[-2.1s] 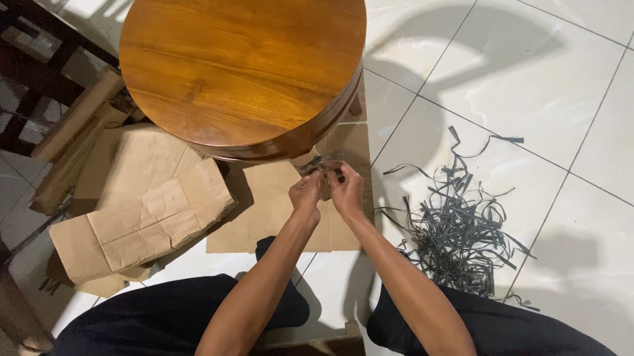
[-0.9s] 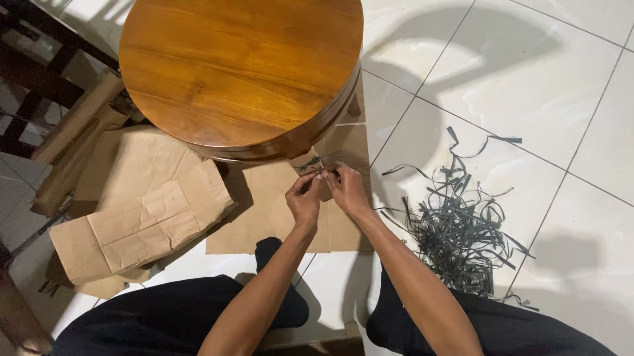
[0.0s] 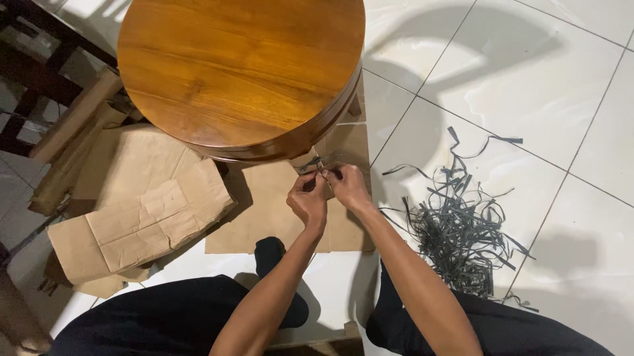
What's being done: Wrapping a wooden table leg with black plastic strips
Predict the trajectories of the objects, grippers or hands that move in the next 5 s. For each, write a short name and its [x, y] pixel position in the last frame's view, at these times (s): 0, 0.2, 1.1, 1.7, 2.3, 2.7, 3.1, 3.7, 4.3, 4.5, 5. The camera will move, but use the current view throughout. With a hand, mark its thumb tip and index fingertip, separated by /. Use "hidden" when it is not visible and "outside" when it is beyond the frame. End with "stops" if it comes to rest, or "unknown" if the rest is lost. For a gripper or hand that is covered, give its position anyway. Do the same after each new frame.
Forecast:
black plastic strip: hidden hidden hidden hidden hidden [398, 191] [399, 170] [393, 161] [415, 148] [378, 145] [323, 160]
left hand: [321, 174]/[316, 175] [320, 175]/[315, 176] [317, 178]/[313, 179] [314, 181]/[311, 179] [316, 203]/[312, 198] [321, 209]/[318, 202] [317, 205]/[315, 197] [341, 161]/[341, 162] [302, 186]/[302, 181] [283, 172]/[285, 165] [293, 165]/[289, 172]
right hand: [324, 169]/[327, 181] [325, 174]/[326, 182] [340, 163]/[341, 153] [340, 159]/[339, 157] [396, 198]/[395, 195] [395, 195]/[404, 195] [404, 171]/[406, 172] [350, 166]/[347, 161] [420, 151]/[419, 154] [366, 152]/[368, 155] [325, 162]/[319, 158]

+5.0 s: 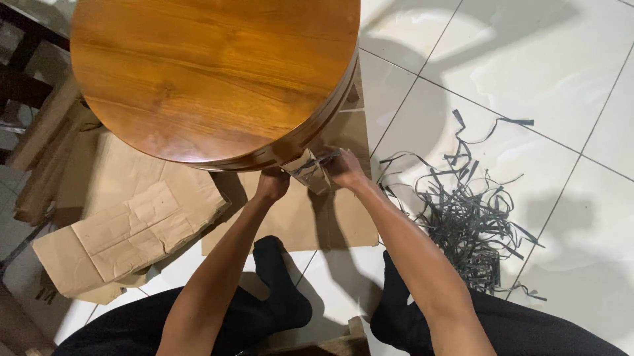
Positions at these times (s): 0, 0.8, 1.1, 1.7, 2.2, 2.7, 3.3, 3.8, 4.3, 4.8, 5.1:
black plastic strip: [323, 159] [310, 193] [319, 190] [328, 185] [327, 191] [329, 186] [329, 184] [327, 184] [323, 187] [327, 189] [322, 185]
left hand: [290, 166]/[287, 174] [301, 190]/[307, 195] [312, 188]/[316, 193] [322, 178]/[325, 182] [324, 180]/[324, 185] [323, 182]/[321, 184] [325, 181]/[324, 180] [322, 183]/[326, 188] [324, 187]/[321, 193] [323, 193]/[320, 197] [319, 196]/[317, 199]
right hand: [324, 161]/[318, 156] [332, 181]/[331, 173] [334, 183]/[333, 184] [325, 200]/[324, 202] [330, 185]/[330, 187] [337, 184]/[335, 188] [336, 185]/[336, 188] [336, 176]/[332, 180] [324, 181]/[322, 185] [335, 181]/[331, 186] [332, 168]/[330, 176]

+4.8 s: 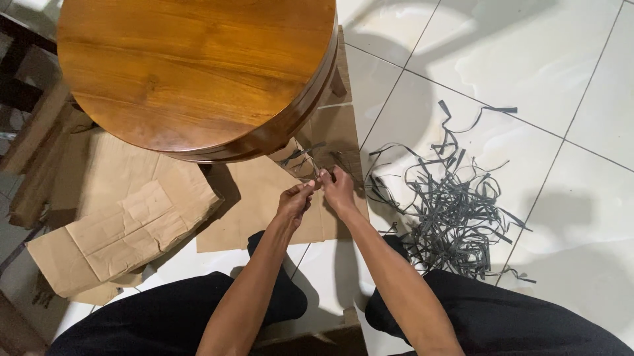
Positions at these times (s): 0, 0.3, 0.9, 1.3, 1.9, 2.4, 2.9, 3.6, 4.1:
left hand: [313, 184]/[311, 189] [309, 187]/[308, 191] [304, 183]/[303, 186] [314, 180]/[312, 183] [311, 176]/[310, 179] stops
right hand: [324, 172]/[321, 177] [322, 160]/[320, 168] [320, 159]/[318, 166] [319, 159]/[317, 165] [327, 161]/[325, 163] [324, 176]/[323, 175] [322, 176]/[320, 177] [318, 170]/[318, 163] [317, 173]/[316, 174]

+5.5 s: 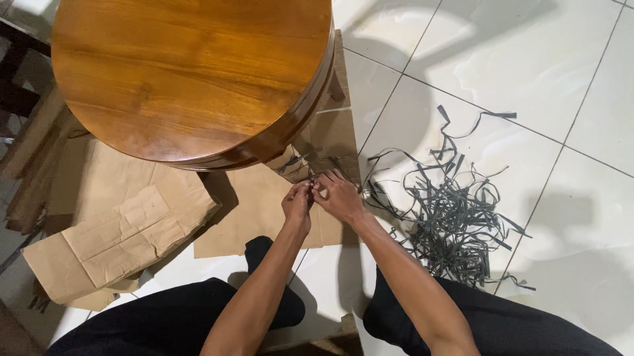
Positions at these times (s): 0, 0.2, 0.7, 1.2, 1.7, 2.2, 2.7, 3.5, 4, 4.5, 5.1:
black plastic strip: hidden hidden hidden hidden hidden [376, 189] [378, 189] [370, 161] [319, 168] [317, 189] [312, 192]
left hand: [308, 184]/[307, 183] [307, 185]/[308, 184] [312, 181]/[309, 181] [311, 183]/[309, 184] [309, 182]/[308, 184] [300, 204]/[299, 200] [305, 211]/[304, 205] [280, 194]/[281, 191] [290, 177]/[293, 176] [296, 192]/[294, 196] [309, 188]/[311, 188]
right hand: [315, 188]/[319, 186] [316, 183]/[320, 185] [316, 177]/[313, 177] [323, 166]/[321, 165] [327, 162]/[323, 167] [378, 196]/[386, 192] [379, 191]/[379, 196] [367, 166]/[364, 168] [321, 174]/[322, 176] [331, 180]/[330, 184] [315, 198]/[310, 200]

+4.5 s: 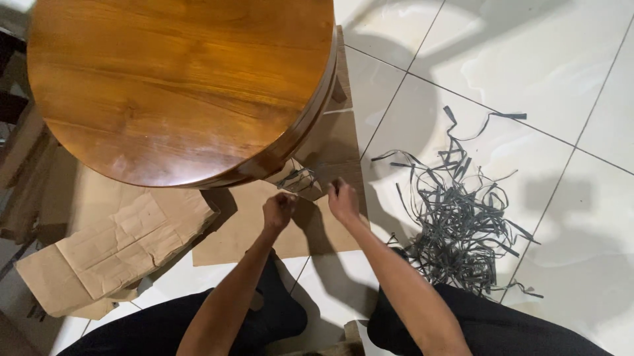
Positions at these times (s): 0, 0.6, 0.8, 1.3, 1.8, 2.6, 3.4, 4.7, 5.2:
left hand: [294, 196]/[292, 200] [307, 193]/[310, 192] [310, 192]/[310, 192] [310, 193]/[310, 194] [312, 194]/[311, 195] [311, 194]/[309, 194] [308, 191]/[310, 195] [311, 203]/[310, 204] [307, 206]/[306, 209]
right hand: [329, 185]/[328, 188] [313, 204]/[308, 206] [315, 205]/[314, 202] [316, 197]/[315, 197] [328, 196]/[326, 196] [316, 198]/[318, 200] [334, 191]/[327, 190] [326, 179]/[324, 179] [316, 171]/[318, 175]

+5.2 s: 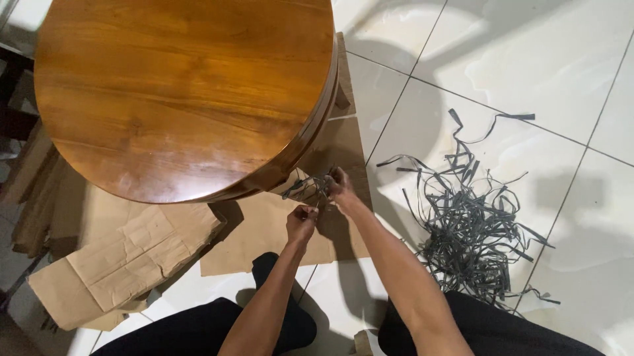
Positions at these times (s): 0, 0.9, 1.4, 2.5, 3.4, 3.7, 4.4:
left hand: [316, 208]/[315, 211] [318, 194]/[316, 199] [317, 193]/[315, 197] [317, 197]/[317, 196] [320, 193]/[315, 196] [318, 196]/[313, 198] [314, 198]/[310, 199]
right hand: [325, 173]/[327, 176] [335, 171]/[339, 158] [324, 191]/[327, 185] [324, 198]/[322, 201] [321, 191]/[320, 195] stops

